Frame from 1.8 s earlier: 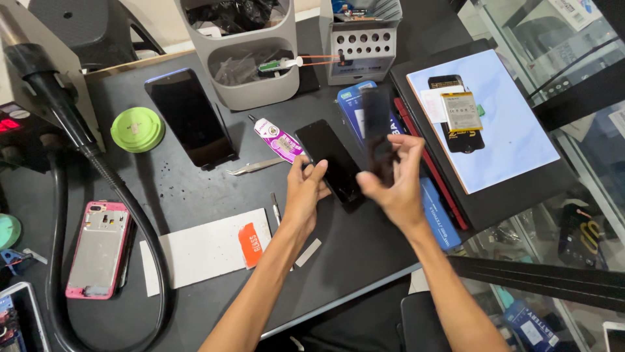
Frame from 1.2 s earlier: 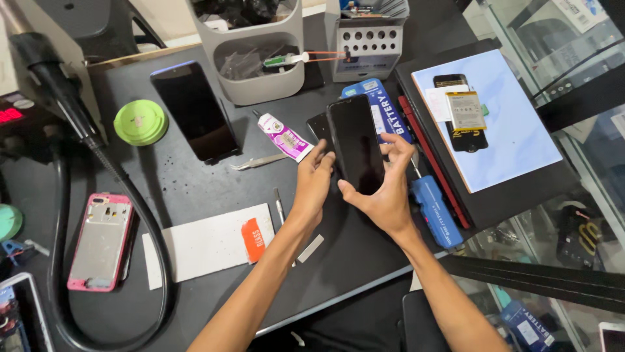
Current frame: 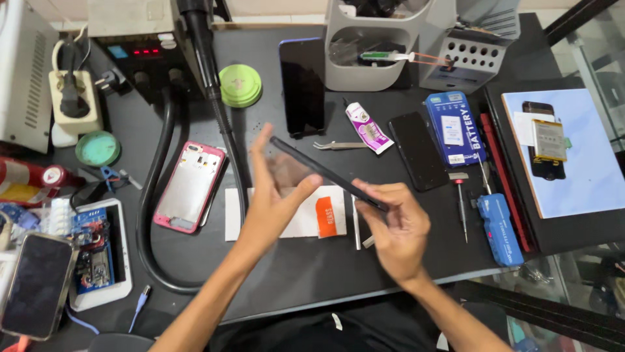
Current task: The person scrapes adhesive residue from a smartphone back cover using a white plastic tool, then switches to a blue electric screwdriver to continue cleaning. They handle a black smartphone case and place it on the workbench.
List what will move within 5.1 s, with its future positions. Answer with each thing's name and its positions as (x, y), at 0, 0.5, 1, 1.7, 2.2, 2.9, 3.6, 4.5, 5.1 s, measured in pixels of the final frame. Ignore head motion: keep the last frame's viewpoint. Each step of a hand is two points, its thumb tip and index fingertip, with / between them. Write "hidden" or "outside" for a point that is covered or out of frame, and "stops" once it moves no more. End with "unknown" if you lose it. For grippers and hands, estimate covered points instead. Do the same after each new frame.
black smartphone with dark back cover: (328, 175) (302, 198) (302, 201) (297, 200) (294, 201) (306, 215) (321, 221) (317, 212) (309, 218)
left hand: (318, 178)/(271, 121) (326, 189)/(305, 163) (327, 188)/(305, 162) (323, 187)/(298, 163) (321, 186)/(288, 170) (313, 183)/(310, 181) (349, 215)/(324, 190) (337, 248)/(343, 173) (336, 254)/(346, 179)
right hand: (361, 207)/(369, 194) (318, 249)/(308, 209) (317, 249)/(304, 219) (315, 248)/(302, 222) (313, 242)/(302, 220) (323, 228)/(315, 238) (355, 191)/(343, 179) (365, 241)/(352, 206) (361, 230)/(350, 196)

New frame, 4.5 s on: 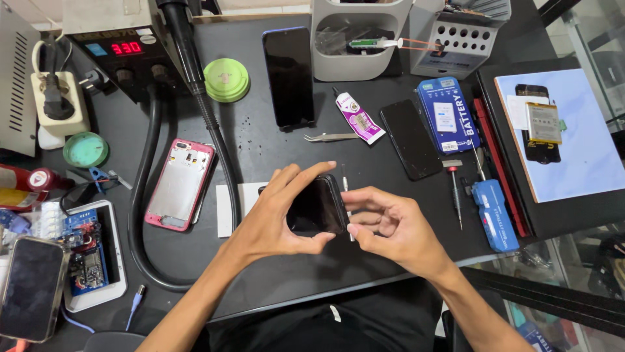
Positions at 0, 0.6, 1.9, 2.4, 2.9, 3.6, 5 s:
black smartphone with dark back cover: (305, 205) (298, 211) (292, 224) (292, 211) (312, 179) (307, 189) (327, 212)
left hand: (326, 240)/(329, 164) (326, 246)/(333, 171) (313, 254)/(331, 190) (313, 242)/(346, 186) (309, 184)/(294, 151) (306, 190)/(303, 162) (340, 233)/(321, 185)
right hand: (354, 232)/(341, 198) (351, 221)/(338, 188) (347, 215)/(338, 216) (329, 227)/(326, 214) (321, 226)/(328, 205) (320, 239)/(316, 195) (365, 179)/(353, 167)

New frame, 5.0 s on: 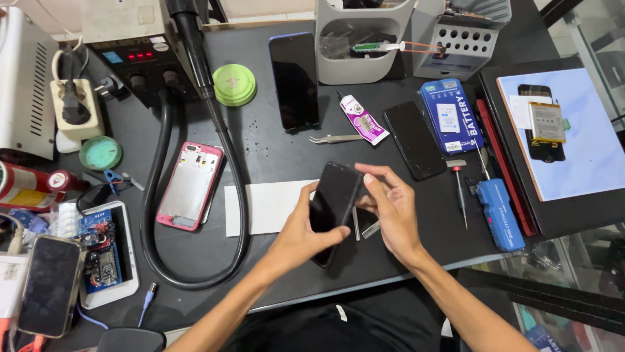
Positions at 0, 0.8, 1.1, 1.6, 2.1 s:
black smartphone with dark back cover: (331, 212) (308, 191) stops
left hand: (344, 233)/(325, 186) (308, 200)/(302, 153) (308, 208)/(282, 144) (310, 208)/(285, 143) (306, 205)/(284, 144)
right hand: (368, 180)/(357, 168) (319, 247)/(316, 195) (320, 249)/(314, 200) (319, 247)/(316, 198) (328, 241)/(319, 196)

